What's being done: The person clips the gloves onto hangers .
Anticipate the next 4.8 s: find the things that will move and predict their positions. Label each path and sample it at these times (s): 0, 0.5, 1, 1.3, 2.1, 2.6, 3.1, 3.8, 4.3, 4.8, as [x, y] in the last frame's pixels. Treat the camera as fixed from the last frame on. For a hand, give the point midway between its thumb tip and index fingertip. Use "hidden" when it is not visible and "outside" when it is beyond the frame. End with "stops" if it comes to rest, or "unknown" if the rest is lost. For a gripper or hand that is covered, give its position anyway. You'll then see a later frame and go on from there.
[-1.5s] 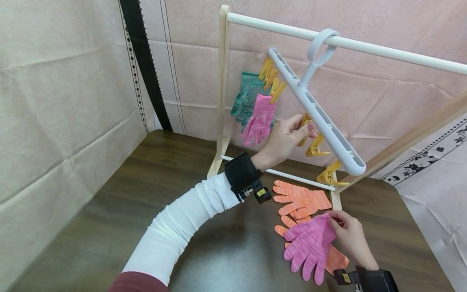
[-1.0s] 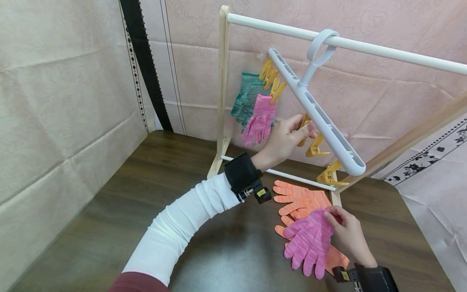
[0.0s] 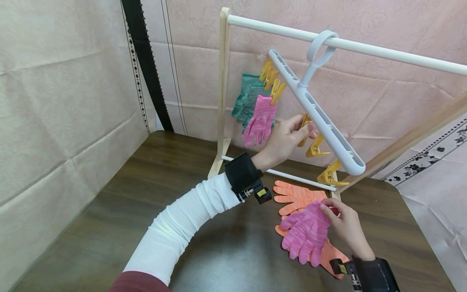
pink knit glove: [307, 230] [305, 222] [303, 214] [301, 208] [298, 199] [298, 195] [295, 191] [292, 185] [290, 182] [288, 178]
right hand: [319, 205] [319, 201] [316, 195] [316, 193] [316, 185] [313, 177] [309, 173] [307, 168] [304, 163] [304, 158]

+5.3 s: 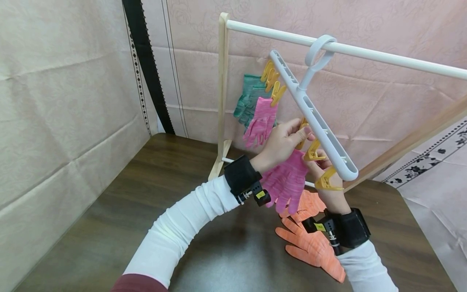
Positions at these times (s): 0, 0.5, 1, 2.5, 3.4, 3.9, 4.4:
pink knit glove: [287, 178] [287, 177] [286, 175] hidden [295, 166] [298, 164] [299, 161]
pale blue hanger with yellow clips: [312, 113] [311, 113] [311, 112] [309, 111] [315, 107] stops
left hand: [309, 132] [309, 130] [309, 128] [309, 132] [303, 142] [299, 147] [295, 153]

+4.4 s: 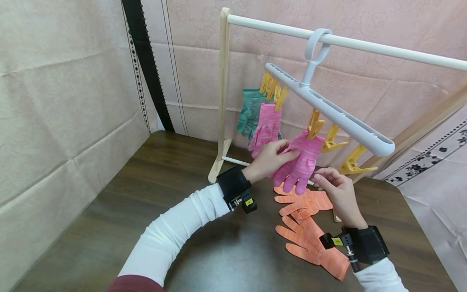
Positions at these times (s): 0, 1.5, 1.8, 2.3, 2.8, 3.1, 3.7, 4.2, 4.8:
left hand: [297, 151] [283, 161] [281, 163] [276, 164] [274, 166] [274, 166] [273, 167] [271, 168] [269, 168]
right hand: [314, 176] [321, 205] [324, 213] [330, 226] [332, 239] [332, 244] [331, 251] [334, 256] [337, 254]

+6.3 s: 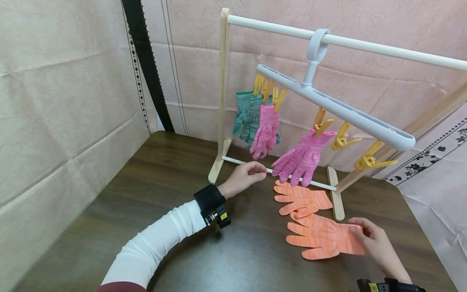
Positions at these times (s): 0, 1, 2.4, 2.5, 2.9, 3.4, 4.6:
orange knit glove: [325, 236] [332, 234] [330, 230] [329, 230] [330, 229] [332, 228] [332, 223]
left hand: [265, 172] [266, 169] [285, 177] [287, 178] [293, 181] [296, 180] [308, 173]
right hand: [347, 223] [353, 216] [346, 210] [346, 211] [345, 212] [346, 210] [350, 204]

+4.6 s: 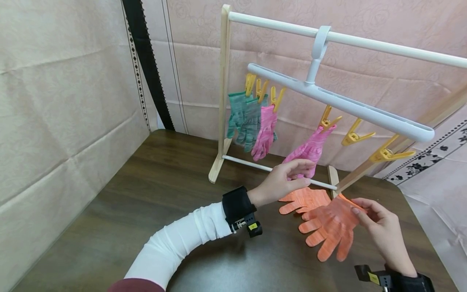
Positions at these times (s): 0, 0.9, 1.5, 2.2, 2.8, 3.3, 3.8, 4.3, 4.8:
left hand: [310, 173] [321, 164] [326, 154] [338, 144] [343, 142] [351, 137] [357, 136] [363, 143] [359, 140]

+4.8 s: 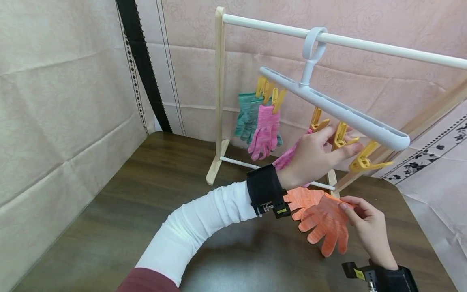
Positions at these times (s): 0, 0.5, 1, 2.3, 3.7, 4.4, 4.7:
orange knit glove: [328, 219] [325, 219] [321, 219] [309, 203] [306, 194] [304, 193] [307, 197]
pale blue hanger with yellow clips: [325, 103] [318, 104] [316, 104] [313, 105] stops
left hand: [353, 141] [343, 143] [338, 141] [332, 147] stops
right hand: [340, 201] [336, 201] [335, 199] [327, 184] [330, 170] [331, 167] [332, 166]

